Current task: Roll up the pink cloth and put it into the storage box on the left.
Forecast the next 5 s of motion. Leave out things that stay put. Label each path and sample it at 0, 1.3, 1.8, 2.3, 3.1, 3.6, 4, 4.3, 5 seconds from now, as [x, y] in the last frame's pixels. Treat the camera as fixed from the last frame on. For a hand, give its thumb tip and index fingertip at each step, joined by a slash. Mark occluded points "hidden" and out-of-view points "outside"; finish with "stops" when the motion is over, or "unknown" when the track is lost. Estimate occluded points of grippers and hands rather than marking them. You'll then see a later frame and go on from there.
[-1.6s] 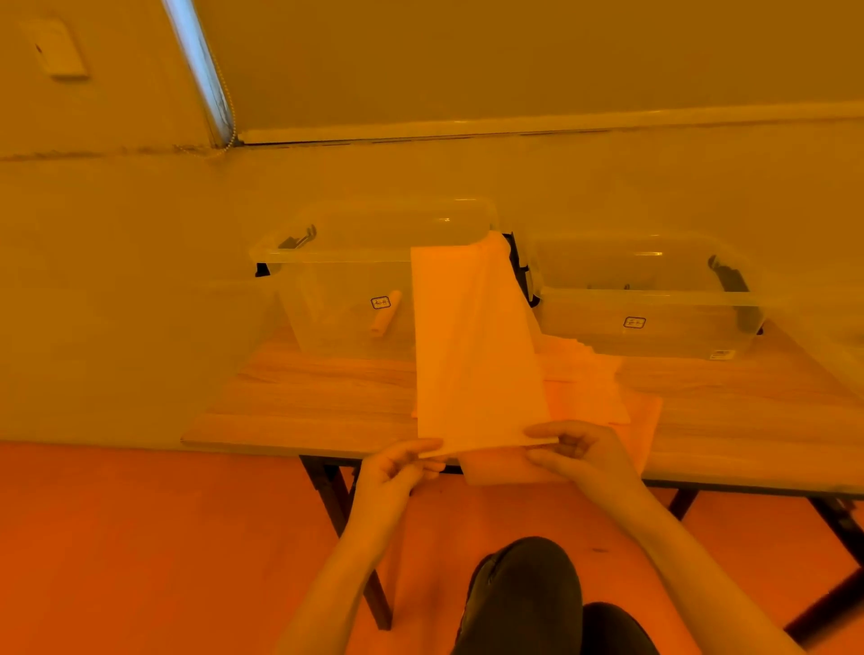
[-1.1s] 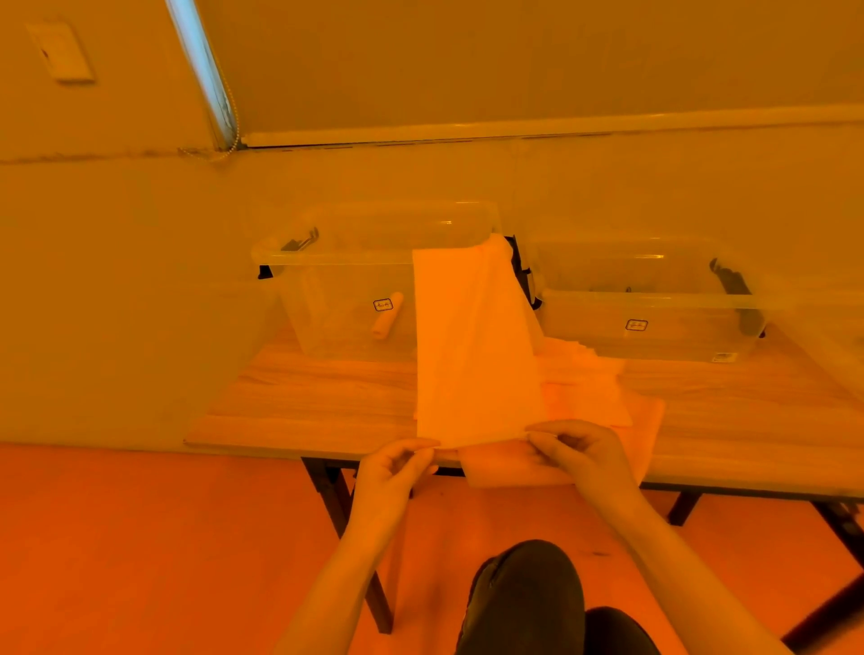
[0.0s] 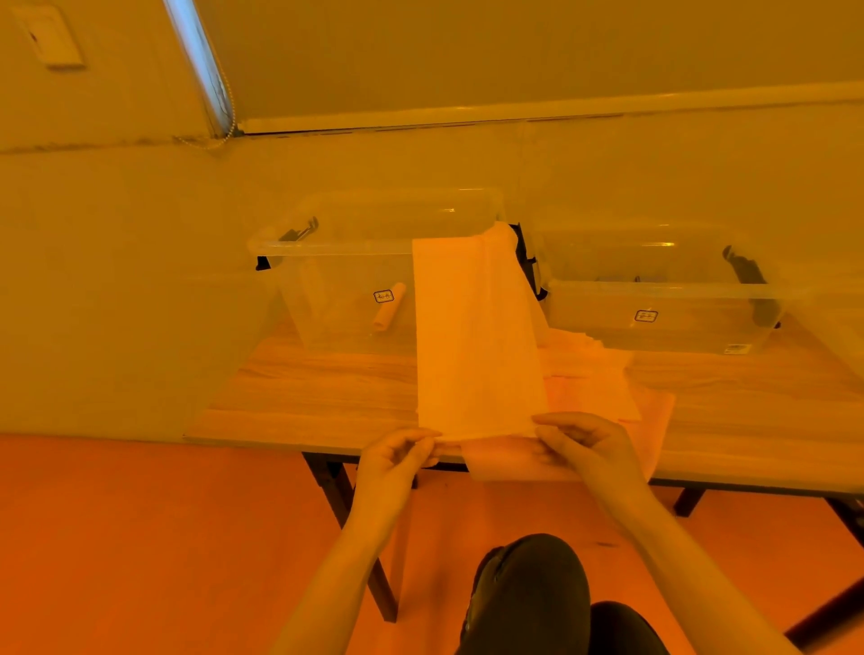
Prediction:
left hand: [427, 438]/[439, 431] [427, 425]/[433, 417] [433, 427]/[442, 419] [429, 417]/[438, 412] [435, 407]/[438, 404] [434, 409]/[441, 407] [436, 406]/[444, 405] [443, 417]/[448, 413] [435, 411]/[444, 409]
right hand: [540, 429]/[533, 417] [539, 421]/[532, 411] [537, 425]/[533, 416] [536, 415]/[527, 407] [526, 404]/[520, 400] [529, 405]/[521, 401] stops

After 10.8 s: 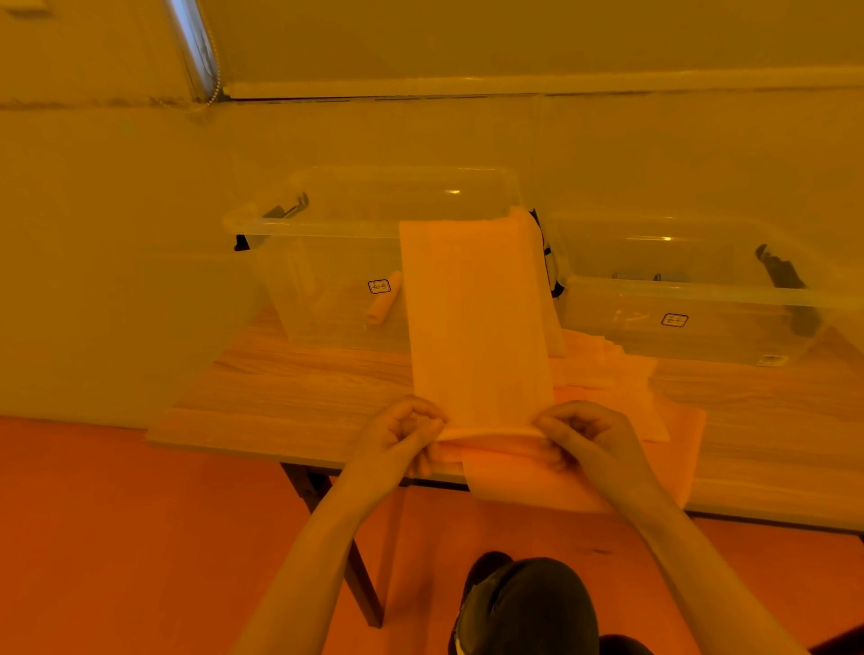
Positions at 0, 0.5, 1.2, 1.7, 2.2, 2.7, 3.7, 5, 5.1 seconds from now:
left hand: [443, 418]/[447, 420] [441, 422]/[452, 432] [444, 421]/[451, 418] [442, 430]/[437, 436] [452, 440]/[456, 432] [444, 427]/[455, 424] [446, 431]/[456, 429] [454, 437]/[460, 429] [453, 436]/[461, 431]
right hand: [541, 420]/[535, 423] [542, 422]/[539, 410] [538, 425]/[536, 423] [532, 439]/[536, 424] [540, 423]/[543, 437] [535, 435]/[537, 423] [531, 431]/[528, 407] [522, 440]/[518, 419] [522, 440]/[520, 420]

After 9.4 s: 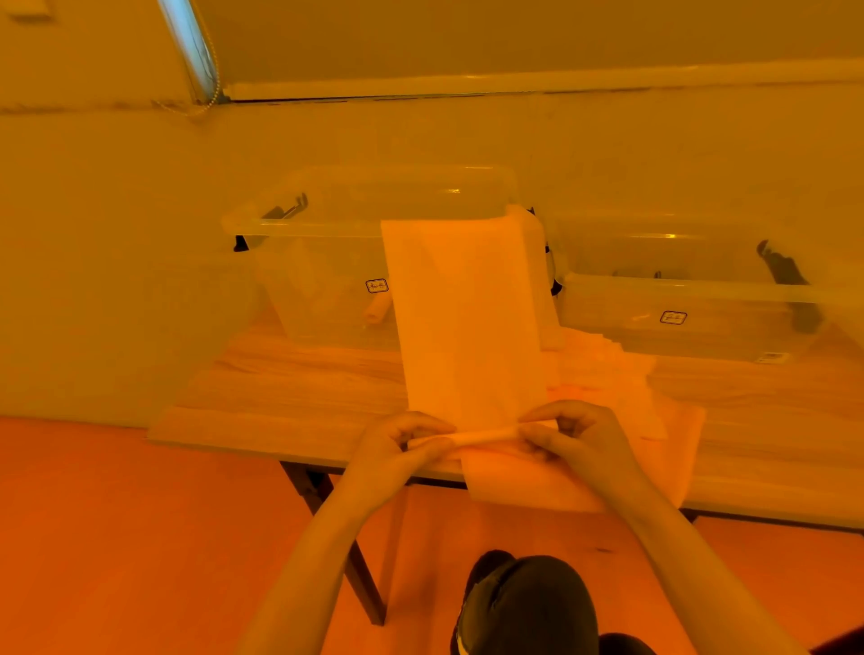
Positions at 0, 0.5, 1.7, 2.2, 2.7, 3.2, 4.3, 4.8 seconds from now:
pink cloth: [467, 334] [468, 333] [470, 333] [471, 334] [474, 332] [483, 394] [505, 402] [509, 405]
left hand: [449, 436]/[457, 427] [450, 436]/[454, 432] [452, 440]/[456, 423] [453, 442]/[455, 430] [454, 444]/[453, 420] [449, 438]/[451, 429] [451, 392]/[451, 376] [450, 388]/[459, 373]
right hand: [521, 430]/[521, 420] [525, 423]/[525, 419] [527, 421]/[524, 419] [523, 423]/[521, 423] [522, 425]/[521, 419] [519, 437]/[519, 421] [547, 399]/[547, 382] [553, 399]/[552, 382]

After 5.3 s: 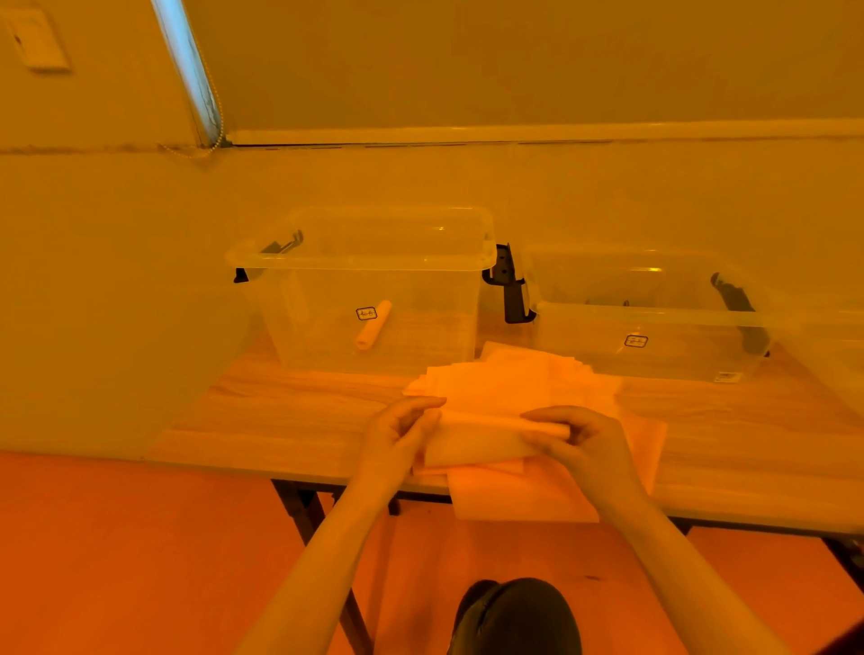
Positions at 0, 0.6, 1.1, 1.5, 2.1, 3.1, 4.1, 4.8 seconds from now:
left hand: [437, 412]/[445, 398] [434, 420]/[441, 413] [452, 416]/[455, 407] [449, 427]/[451, 408] [440, 424]/[448, 407] [452, 430]/[458, 410] [448, 422]/[439, 382] [447, 415]/[442, 397]
right hand: [527, 434]/[528, 415] [526, 441]/[529, 423] [546, 432]/[546, 411] [547, 428]/[550, 413] [540, 428]/[534, 414] [537, 440]/[545, 428] [541, 426]/[539, 410] [543, 425]/[543, 407]

